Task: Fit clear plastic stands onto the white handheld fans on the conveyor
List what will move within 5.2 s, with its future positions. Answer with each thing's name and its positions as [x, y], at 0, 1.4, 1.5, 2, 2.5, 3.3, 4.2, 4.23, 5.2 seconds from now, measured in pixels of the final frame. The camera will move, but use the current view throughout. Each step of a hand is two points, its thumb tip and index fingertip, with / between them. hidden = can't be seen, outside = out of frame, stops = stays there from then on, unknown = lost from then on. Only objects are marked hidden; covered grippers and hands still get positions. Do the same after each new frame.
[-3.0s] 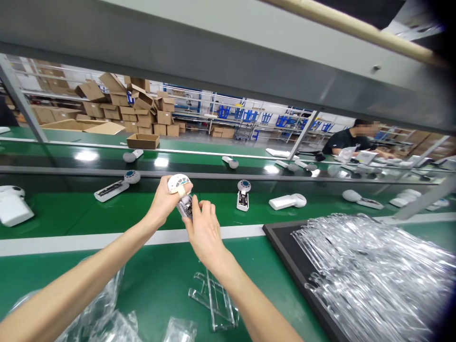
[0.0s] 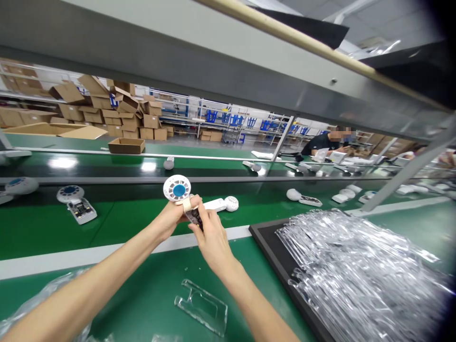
white handheld fan: [183, 198] [109, 195] stops
white handheld fan: [221, 204] [207, 200] [207, 202] [191, 198] [171, 192] [64, 234] stops
clear plastic stand: [195, 216] [135, 205] [135, 205] [135, 205] hidden hidden hidden hidden hidden
clear plastic stand: [202, 306] [218, 210] [209, 213] [200, 218] [182, 202] [169, 219] hidden hidden hidden
bunch of clear plastic bags: hidden hidden hidden hidden [49, 334] outside [64, 325] [64, 330] hidden
left hand: [201, 196]/[199, 198] [209, 176]/[209, 178] [206, 176]/[207, 179] [210, 199]/[206, 199] [173, 200]/[169, 196] outside/[4, 321] [22, 279]/[12, 299] [34, 278]/[14, 304] outside
right hand: [196, 219]/[198, 198] [214, 219]/[218, 203] [205, 214]/[210, 197] [201, 215]/[205, 196] [203, 193]/[199, 203] [66, 276]/[67, 283] [90, 246]/[88, 264] [91, 247]/[90, 266] outside

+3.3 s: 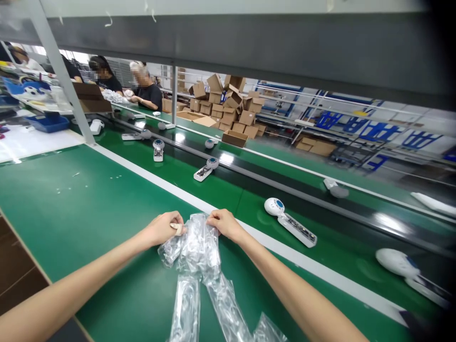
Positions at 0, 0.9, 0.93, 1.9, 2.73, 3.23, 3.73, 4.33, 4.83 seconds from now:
clear plastic stand: hidden [240, 317] [240, 317] [240, 317] [255, 323] [260, 305] [265, 288] stops
bunch of clear plastic bags: [196, 245] [290, 278] [291, 283] [244, 249] [178, 255] [193, 224] [161, 187] [158, 242] [158, 221]
left hand: [185, 229]/[183, 225] [206, 211]/[193, 217] [210, 215]/[194, 221] [224, 226]/[213, 203] [199, 241]/[199, 246] [195, 188]/[187, 191] [166, 151]/[154, 167] [172, 220]/[178, 218] [158, 199]/[153, 198]
right hand: [208, 221]/[208, 226] [291, 228]/[288, 241] [293, 230]/[290, 243] [226, 199]/[222, 203] [247, 274]/[231, 261] [238, 269]/[230, 274] [230, 212]/[233, 213] [198, 224]/[194, 220] [217, 256]/[209, 258]

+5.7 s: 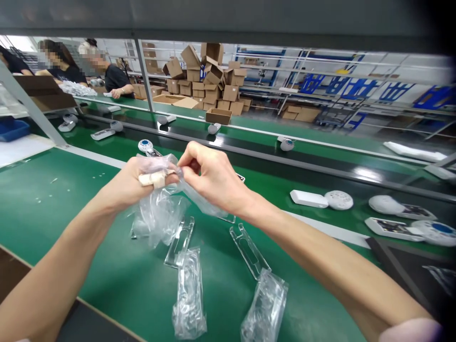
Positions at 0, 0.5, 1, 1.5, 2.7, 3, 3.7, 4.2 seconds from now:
white handheld fan: [302, 190] [302, 190] [302, 190] [302, 190] [302, 190] [302, 190] [141, 138] [210, 115]
clear plastic stand: [222, 216] [222, 216] hidden hidden [207, 196] [182, 154] [173, 163] [204, 169]
bunch of clear plastic bags: [158, 204] [141, 203] [143, 208] [200, 212] hidden hidden hidden hidden
left hand: [177, 176]/[175, 176] [153, 171]/[148, 174] [156, 170]/[150, 175] [215, 192]/[215, 188] unknown
right hand: [189, 167]/[184, 171] [203, 245]/[200, 247] [210, 210]/[212, 219] [227, 186]/[228, 193] [215, 196]/[214, 198] [176, 161]/[186, 153] [169, 173]/[177, 171] [202, 171]/[204, 157]

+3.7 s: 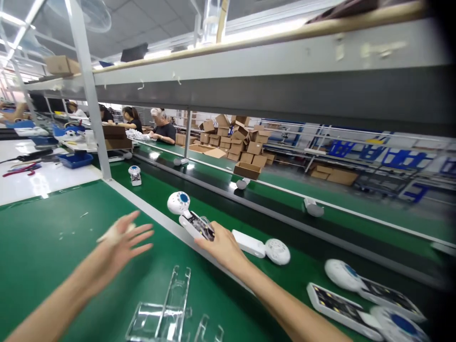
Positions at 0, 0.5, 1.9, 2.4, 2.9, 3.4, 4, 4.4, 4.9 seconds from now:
white handheld fan: [189, 215] hidden [184, 189] [158, 184] stops
white handheld fan: [261, 247] [261, 247] [261, 247] [212, 209] [263, 224] [272, 219] [267, 219] [265, 223] [273, 227]
white handheld fan: [363, 318] [363, 318] [363, 318] [363, 318] [363, 318] [363, 318] [363, 318] [363, 318] [196, 219]
white handheld fan: [370, 288] [370, 288] [370, 288] [370, 288] [370, 288] [370, 288] [370, 288] [370, 288] [218, 206]
clear plastic stand: [203, 227] [247, 255] hidden [176, 197] [176, 197] [176, 197] hidden hidden hidden
clear plastic stand: [209, 331] [209, 331] hidden [232, 313] [267, 230] [271, 229] [274, 235] [276, 244] [281, 235]
right hand: [196, 239]/[204, 236] [243, 257]/[244, 232] unknown

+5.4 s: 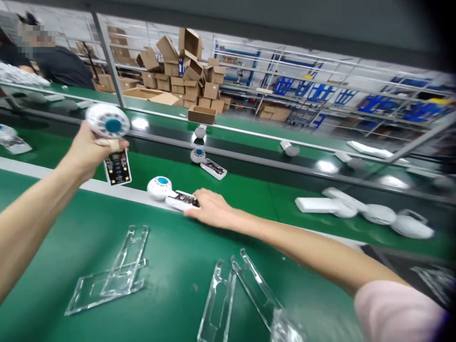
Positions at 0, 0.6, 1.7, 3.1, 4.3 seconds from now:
white handheld fan: [166, 173] [218, 174] [236, 156] [127, 137] [127, 137]
white handheld fan: [171, 194] [173, 257] stops
white handheld fan: [324, 206] [324, 206] [324, 206] [241, 189] [245, 157]
clear plastic stand: [217, 302] [217, 302] [217, 302] [326, 314] [283, 189]
clear plastic stand: [255, 285] [274, 254] [239, 174] [211, 161] [211, 161]
right hand: [183, 207]/[192, 198] [272, 247]/[256, 244] [260, 164]/[246, 163] [266, 273]/[250, 263] [262, 185]/[262, 159]

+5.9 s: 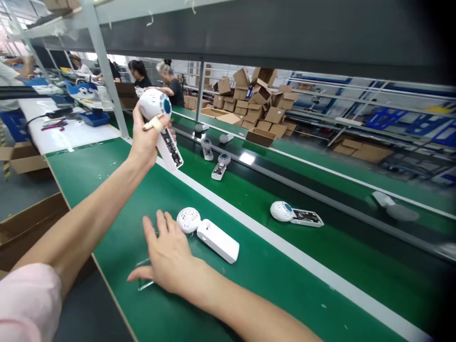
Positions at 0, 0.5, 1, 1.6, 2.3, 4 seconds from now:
white handheld fan: [160, 123] [230, 156] [330, 196] [340, 204] [309, 183] [289, 197]
white handheld fan: [296, 215] [296, 215] [296, 215] [296, 215] [296, 215] [302, 181]
clear plastic stand: [145, 274] [211, 330] [294, 299] [316, 229] [292, 204] hidden
clear plastic stand: [320, 325] [320, 325] [320, 325] [320, 325] [320, 325] outside
left hand: [176, 120]/[155, 102] [226, 132]/[227, 139] [319, 172]/[312, 170] [323, 178]/[318, 175] [334, 193]/[313, 192] [325, 164]/[310, 156]
right hand: [132, 265]/[150, 215] [231, 325]/[220, 316] [339, 306]/[333, 290] [332, 247]/[339, 220] [312, 211]/[313, 194] outside/[289, 299]

